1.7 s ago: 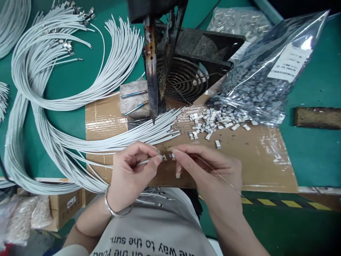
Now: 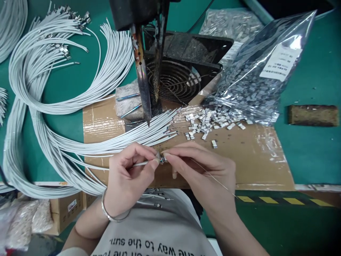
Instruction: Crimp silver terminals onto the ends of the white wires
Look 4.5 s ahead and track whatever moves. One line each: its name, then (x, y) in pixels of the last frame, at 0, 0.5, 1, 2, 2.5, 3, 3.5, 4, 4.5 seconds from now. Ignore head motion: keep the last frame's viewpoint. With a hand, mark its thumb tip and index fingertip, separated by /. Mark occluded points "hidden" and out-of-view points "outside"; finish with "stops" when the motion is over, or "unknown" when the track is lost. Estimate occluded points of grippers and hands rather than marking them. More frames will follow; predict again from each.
white cable: (141, 164) (141, 162) (141, 155) (131, 138) (131, 136) stops
small silver terminal: (164, 159) (162, 158) (163, 150) (151, 128) (152, 125) stops
thin solder wire: (207, 172) (207, 174) (189, 146) (185, 151) stops
left hand: (156, 159)/(155, 164) (156, 159)/(155, 164) (155, 153)/(153, 156) (147, 133)/(144, 135) (148, 129)/(145, 132) (146, 128)/(145, 131) (147, 129)/(144, 132) stops
right hand: (166, 153)/(164, 156) (165, 155)/(162, 159) (190, 148)/(174, 134) (163, 136)/(168, 143) (164, 132)/(169, 139) stops

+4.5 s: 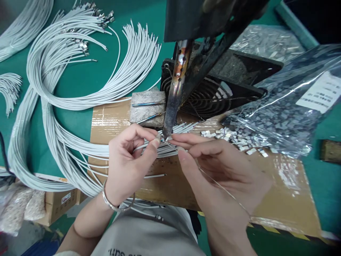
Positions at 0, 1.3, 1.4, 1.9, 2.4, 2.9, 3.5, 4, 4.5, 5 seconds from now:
right hand: (179, 149)/(185, 159) (179, 149)/(184, 157) (178, 148)/(184, 157) (178, 148)/(184, 157) (177, 147)/(182, 156) (178, 148)/(182, 156) (178, 148)/(183, 156) (178, 147)/(182, 154) (175, 147)/(177, 152) (175, 148)/(179, 155)

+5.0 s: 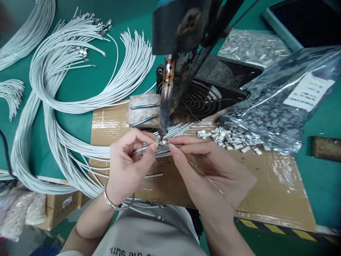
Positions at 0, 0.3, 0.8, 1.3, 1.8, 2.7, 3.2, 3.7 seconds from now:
white cable: (141, 149) (143, 160) (146, 181) (146, 184) (145, 186) (148, 182) (161, 183) (158, 184)
small silver terminal: (165, 142) (165, 151) (166, 165) (166, 167) (167, 169) (174, 176) (177, 180) (178, 182)
white cable: (151, 176) (151, 176) hidden hidden hidden hidden (157, 196) (136, 169)
thin solder wire: (200, 172) (213, 179) (208, 194) (207, 196) (208, 197) outside outside hidden
brown rectangular block: (327, 148) (327, 148) (327, 148) (327, 148) (327, 148) (327, 148) outside (281, 152)
left hand: (158, 144)/(156, 150) (159, 153)/(158, 158) (160, 172)/(159, 178) (160, 176)/(160, 181) (160, 178)/(160, 184) (154, 196)/(161, 199) (144, 187)/(152, 193) (150, 170)/(140, 163)
right hand: (172, 148)/(175, 153) (184, 146)/(178, 151) (174, 160)/(173, 174) (175, 164)/(174, 178) (173, 165)/(173, 178) outside/(325, 174) (338, 139)/outside (256, 143)/(244, 151)

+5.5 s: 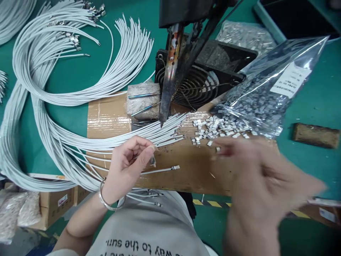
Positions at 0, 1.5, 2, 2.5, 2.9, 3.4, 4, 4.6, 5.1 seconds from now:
white cable: (140, 154) (143, 161) (142, 160) (144, 161) (142, 162) (144, 162) (140, 157) (142, 162) (141, 157)
thin solder wire: hidden hidden (197, 177) (197, 171) (199, 175) (201, 170) (191, 181) (189, 188) (233, 173)
left hand: (155, 145)/(154, 152) (158, 156)/(154, 165) (158, 154)/(153, 164) (160, 159)/(152, 165) (161, 164)/(151, 167) (159, 157)/(153, 166) (155, 149)/(154, 154) (163, 161)/(156, 162) (159, 155)/(154, 156)
right hand: (225, 141)/(214, 137) (181, 145)/(179, 149) (164, 155)/(158, 154) (163, 159)/(164, 164) (162, 161)/(160, 169) (163, 157)/(165, 164) (161, 157)/(156, 153) (164, 155)/(164, 167) (196, 137)/(193, 140)

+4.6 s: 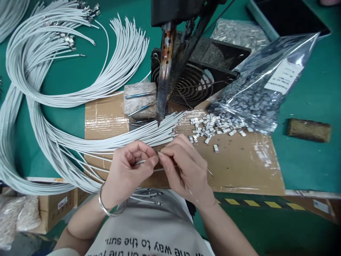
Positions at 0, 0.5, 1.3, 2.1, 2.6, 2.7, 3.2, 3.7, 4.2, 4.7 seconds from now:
white cable: (141, 162) (139, 157) (140, 157) (139, 158) (141, 160) (142, 160) (142, 159) (143, 153) (139, 143) (138, 138)
small silver terminal: hidden (191, 136) (162, 152) (167, 154) (165, 154) (165, 155) (164, 155) (166, 150) (160, 137) (160, 129)
thin solder wire: (188, 186) (230, 169) (204, 173) (206, 170) (207, 168) (208, 169) (208, 170) (200, 166) (190, 142) (202, 164)
left hand: (161, 160)/(154, 162) (157, 154)/(152, 156) (158, 154)/(153, 155) (159, 154)/(153, 156) (161, 158)/(157, 159) (161, 160)/(158, 160) (161, 159)/(157, 161) (160, 155)/(157, 155) (157, 140)/(152, 142) (156, 133)/(153, 135)
right hand: (162, 154)/(162, 167) (194, 136)/(191, 138) (165, 154)/(162, 154) (173, 155)/(166, 157) (168, 149)/(166, 152) (168, 150)/(166, 151) (167, 152)/(164, 152) (215, 149)/(177, 135) (192, 140)/(187, 137) (172, 140)/(178, 147)

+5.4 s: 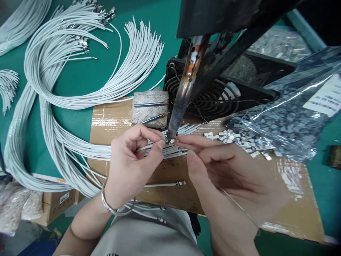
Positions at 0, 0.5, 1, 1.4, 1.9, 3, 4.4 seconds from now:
thin solder wire: (226, 193) (226, 195) (224, 192) (223, 193) (223, 191) (220, 188) (217, 185)

